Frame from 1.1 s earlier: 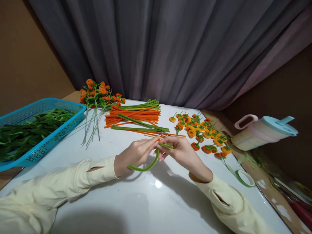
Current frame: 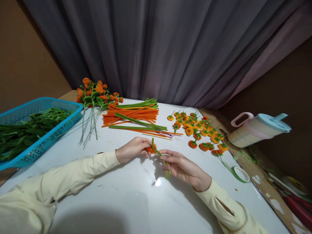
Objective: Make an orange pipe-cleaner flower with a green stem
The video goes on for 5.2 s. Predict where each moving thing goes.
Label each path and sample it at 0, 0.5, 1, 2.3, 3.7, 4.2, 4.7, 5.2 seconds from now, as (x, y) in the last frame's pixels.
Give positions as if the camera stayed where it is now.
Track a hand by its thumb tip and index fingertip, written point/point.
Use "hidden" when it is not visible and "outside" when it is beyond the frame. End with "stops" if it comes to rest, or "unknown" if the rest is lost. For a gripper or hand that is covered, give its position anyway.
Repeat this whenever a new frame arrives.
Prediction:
orange pipe-cleaner flower with green stem: (153, 150) (152, 151) (150, 146) (159, 155) (161, 157) (159, 162) (161, 158) (161, 159)
left hand: (154, 145)/(157, 148) (154, 147)/(153, 151) (150, 143)/(151, 144) (155, 159)/(159, 158) (160, 157)/(159, 157) (161, 156)/(157, 158) (156, 159)/(160, 158) (155, 160)/(160, 158)
right hand: (161, 157)/(158, 154) (169, 153)/(164, 153) (176, 144)/(171, 143) (160, 159)/(157, 161) (165, 156)/(162, 157) (166, 160)/(160, 164) (167, 157)/(164, 158) (167, 158)/(163, 158)

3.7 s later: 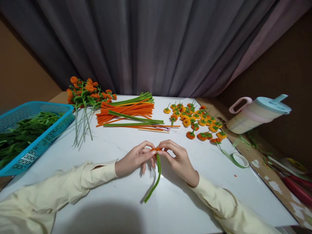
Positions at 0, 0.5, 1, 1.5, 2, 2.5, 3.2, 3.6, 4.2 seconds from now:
orange pipe-cleaner flower with green stem: (157, 151) (155, 157) (156, 153) (156, 153) (155, 153) (157, 158) (157, 149) (158, 148) (156, 161)
left hand: (156, 151)/(155, 151) (156, 151)/(153, 153) (152, 154)/(156, 152) (151, 155)/(156, 153) (151, 155)/(155, 152) (156, 155)/(155, 155) (155, 149)/(155, 145) (157, 146)/(153, 150) (158, 160)/(151, 163)
right hand: (160, 150)/(157, 152) (162, 154)/(156, 159) (162, 151)/(159, 153) (162, 152)/(158, 152) (165, 156)/(155, 153) (166, 156)/(153, 154) (160, 150)/(158, 148) (161, 152)/(158, 151) (156, 168)/(152, 157)

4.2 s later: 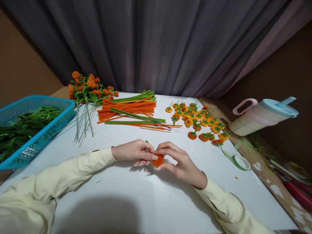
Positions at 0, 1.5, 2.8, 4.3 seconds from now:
orange pipe-cleaner flower with green stem: (158, 160) (155, 149) stops
left hand: (160, 159)/(153, 162) (155, 145)/(153, 148) (156, 150)/(155, 151) (155, 154)/(152, 151)
right hand: (158, 167)/(154, 155) (158, 151)/(159, 148) (155, 160)/(156, 144) (155, 156)/(152, 150)

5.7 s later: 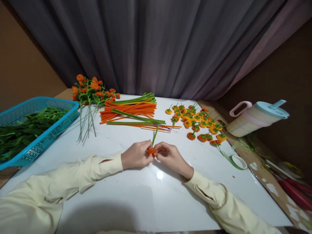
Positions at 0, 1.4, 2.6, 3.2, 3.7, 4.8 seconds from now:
orange pipe-cleaner flower with green stem: (152, 151) (152, 150) (155, 144) (155, 142) (154, 145) (154, 147)
left hand: (150, 155)/(149, 154) (149, 152)/(151, 151) (154, 144)/(153, 143) (155, 145)/(158, 138) (156, 149)/(157, 142) (156, 148)/(154, 145)
right hand: (155, 155)/(154, 152) (154, 152)/(155, 152) (158, 149)/(158, 144) (161, 149)/(157, 146) (161, 150)/(156, 147) (161, 152)/(155, 152)

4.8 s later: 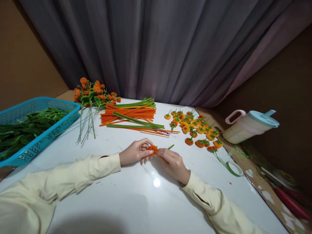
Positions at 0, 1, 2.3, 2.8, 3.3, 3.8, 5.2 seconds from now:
left hand: (155, 151)/(153, 148) (151, 152)/(152, 146) (155, 149)/(151, 149) (153, 152)/(155, 148) (150, 155)/(152, 149) (151, 152)/(154, 150) (152, 158)/(155, 152)
right hand: (160, 156)/(154, 156) (160, 152)/(155, 148) (158, 153)/(155, 152) (157, 153)/(154, 152) (186, 155)/(180, 152) (242, 184)/(239, 177) unknown

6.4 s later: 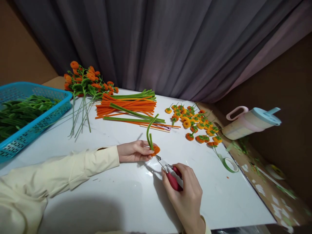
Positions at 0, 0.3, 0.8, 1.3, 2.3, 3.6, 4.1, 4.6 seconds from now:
red-handled pliers: (169, 173) (169, 173) (169, 173) (169, 173) (171, 173) (172, 156) (171, 152) (171, 152)
right hand: (166, 172)/(171, 168) (167, 172)/(172, 168) (166, 172)/(171, 168) (166, 171)/(171, 168) (173, 171)/(172, 169) (177, 155)/(173, 155) (176, 150)/(172, 151) (174, 149)/(171, 150)

